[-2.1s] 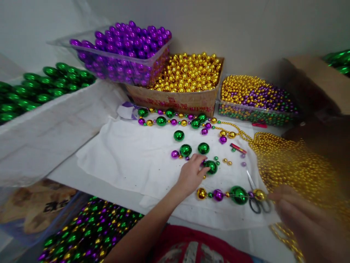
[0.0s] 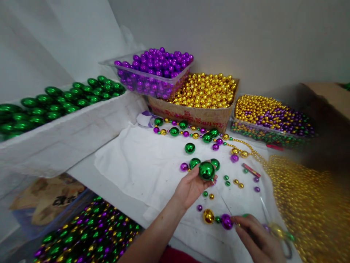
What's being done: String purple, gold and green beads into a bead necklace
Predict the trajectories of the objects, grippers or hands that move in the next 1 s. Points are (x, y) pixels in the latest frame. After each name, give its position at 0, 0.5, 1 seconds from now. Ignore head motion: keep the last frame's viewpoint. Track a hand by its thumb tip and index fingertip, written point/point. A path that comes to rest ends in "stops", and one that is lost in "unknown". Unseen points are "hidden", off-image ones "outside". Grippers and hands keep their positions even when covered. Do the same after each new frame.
long beading needle: (223, 200) (225, 197) (228, 194)
left hand: (200, 165)/(210, 162) (206, 174)/(212, 164) (201, 167)/(208, 169)

